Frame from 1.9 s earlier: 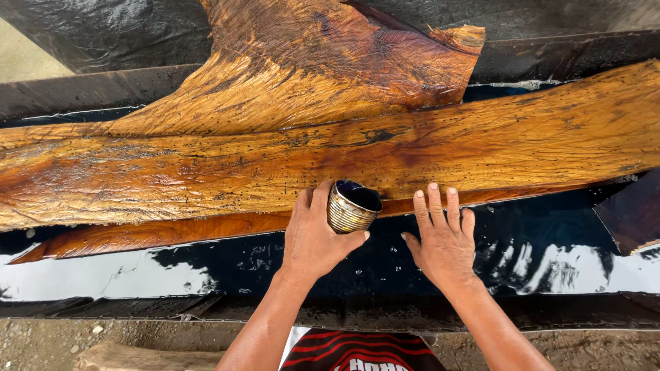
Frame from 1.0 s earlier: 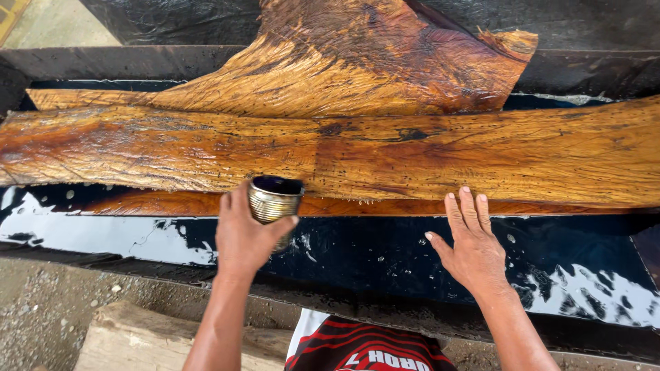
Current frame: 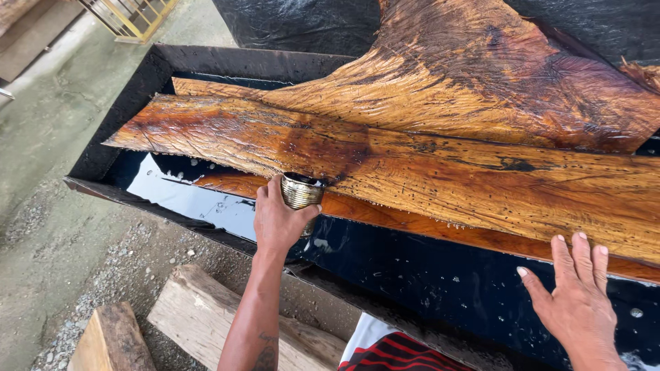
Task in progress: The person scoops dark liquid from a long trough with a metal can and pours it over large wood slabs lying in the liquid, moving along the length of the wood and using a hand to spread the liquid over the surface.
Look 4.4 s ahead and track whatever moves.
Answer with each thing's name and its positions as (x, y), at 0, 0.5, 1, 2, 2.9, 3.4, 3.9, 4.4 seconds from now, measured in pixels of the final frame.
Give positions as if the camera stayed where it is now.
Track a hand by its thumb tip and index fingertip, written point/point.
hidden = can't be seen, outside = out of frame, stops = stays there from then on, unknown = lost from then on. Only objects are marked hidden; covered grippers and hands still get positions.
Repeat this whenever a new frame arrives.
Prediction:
ribbed metal can: (301, 193) (320, 198) (369, 206) (506, 287) outside (610, 332) (537, 318) (586, 309)
left hand: (317, 210)/(276, 174) (332, 219)/(294, 180) (381, 233)/(346, 182) (513, 315)/(493, 245) (405, 287)/(386, 260) (396, 293)/(382, 269) stops
right hand: (523, 273)/(561, 240) (520, 273)/(556, 240) (520, 272)/(557, 239) (500, 322)/(540, 278) outside (598, 367)/outside (533, 349)/(564, 301) (584, 337)/(615, 303)

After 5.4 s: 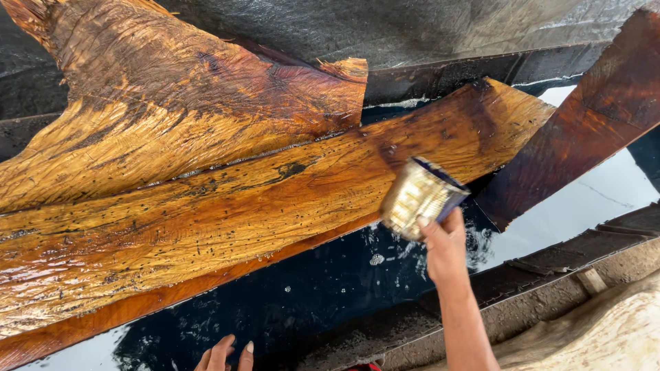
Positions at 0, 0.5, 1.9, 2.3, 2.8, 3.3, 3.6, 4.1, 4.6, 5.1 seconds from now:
ribbed metal can: (422, 200) (450, 143) (351, 270) (353, 246) (276, 228) (28, 263) (75, 251) outside (92, 233) outside
left hand: (249, 334)/(225, 325) (250, 334)/(227, 325) (250, 339)/(234, 332) (246, 344)/(232, 336) outside outside (122, 367)/outside (131, 357)/(125, 361) (134, 352)/(129, 357) (127, 341)/(128, 349)
right hand: (422, 218)/(432, 198) (478, 148)/(447, 141) (364, 292)/(360, 241) (356, 277)/(347, 224) (285, 257)/(273, 192) (34, 306)/(30, 227) (89, 280)/(58, 205) outside (90, 258)/(67, 186) outside

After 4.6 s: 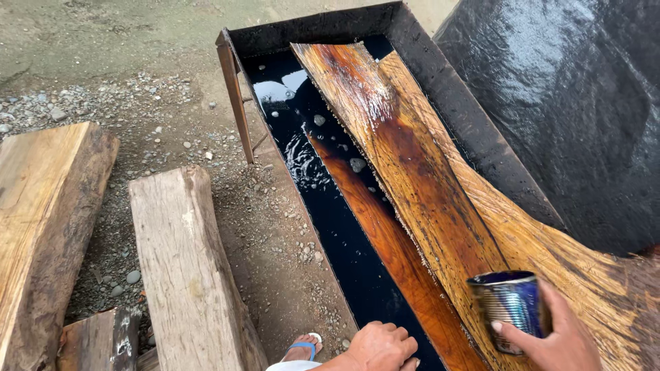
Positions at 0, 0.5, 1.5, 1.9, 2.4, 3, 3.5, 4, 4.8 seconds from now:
ribbed metal can: (508, 309) (474, 192) outside outside outside outside outside outside outside
right hand: (496, 321)/(538, 278) (464, 207)/(504, 156) outside outside outside outside outside outside outside

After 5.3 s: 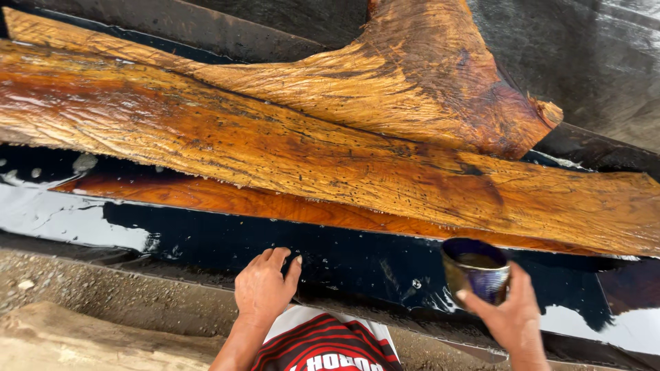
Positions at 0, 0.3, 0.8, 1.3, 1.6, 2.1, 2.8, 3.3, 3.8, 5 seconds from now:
ribbed metal can: (475, 272) (410, 273) (384, 255) (363, 214) (361, 205) (336, 193) (314, 172) (260, 150) (360, 237) (269, 232)
left hand: (298, 261)/(286, 256) (296, 257)/(287, 253) (296, 254)/(286, 257) (297, 250)/(287, 253) (299, 250)/(290, 253) (300, 249)/(290, 252) (301, 246)/(292, 248) (299, 245)/(290, 247) (301, 248)/(291, 252) (278, 259)/(237, 210)
right hand: (461, 294)/(511, 259) (410, 298)/(428, 253) (381, 279)/(403, 233) (356, 241)/(383, 190) (354, 233)/(381, 180) (336, 218)/(346, 158) (313, 198)/(322, 131) (265, 183)/(265, 109) (352, 239)/(367, 181) (282, 259)/(278, 205)

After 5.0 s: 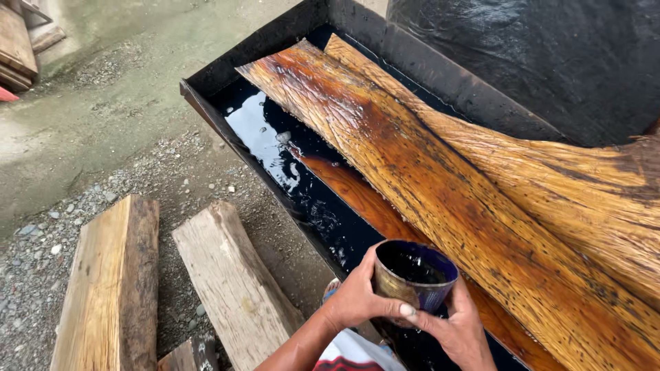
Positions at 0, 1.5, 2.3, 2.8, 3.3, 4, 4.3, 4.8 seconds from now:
ribbed metal can: (412, 281) (307, 139) (262, 99) (230, 73) (224, 74) (263, 100) (282, 111) (315, 136)
left hand: (410, 313)/(397, 245) (297, 157)/(303, 114) (256, 121)/(254, 76) (232, 95)/(221, 50) (227, 98)/(214, 52) (254, 122)/(263, 78) (272, 133)/(285, 88) (303, 158)/(321, 113)
right hand: (409, 312)/(431, 262) (451, 276)/(470, 258) (439, 279)/(434, 260) (436, 246)/(458, 223) (452, 242)/(456, 226) (448, 266)/(459, 244) (444, 263)/(464, 248) (437, 258)/(457, 240)

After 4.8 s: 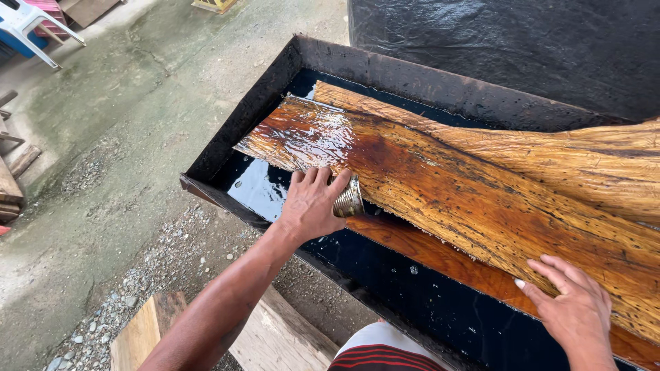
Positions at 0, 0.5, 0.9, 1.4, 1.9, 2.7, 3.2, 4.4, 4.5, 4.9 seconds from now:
ribbed metal can: (346, 196) (418, 266) (502, 324) (542, 359) (547, 344) (530, 294) (466, 256) (576, 311) (605, 329) outside
left hand: (340, 222)/(345, 171) (421, 296)/(403, 233) (458, 344)/(456, 287) (425, 317)/(417, 297) (430, 315)/(418, 301) (433, 314)/(420, 301) (433, 312)/(422, 298) (427, 318)/(417, 301) stops
right hand: (516, 281)/(528, 255) (486, 315)/(510, 281) (498, 346)/(523, 296) outside/(563, 330) (535, 357)/(545, 315) (506, 294)/(549, 259) (447, 262)/(479, 219) (553, 322)/(606, 277) (584, 342)/(640, 300) outside

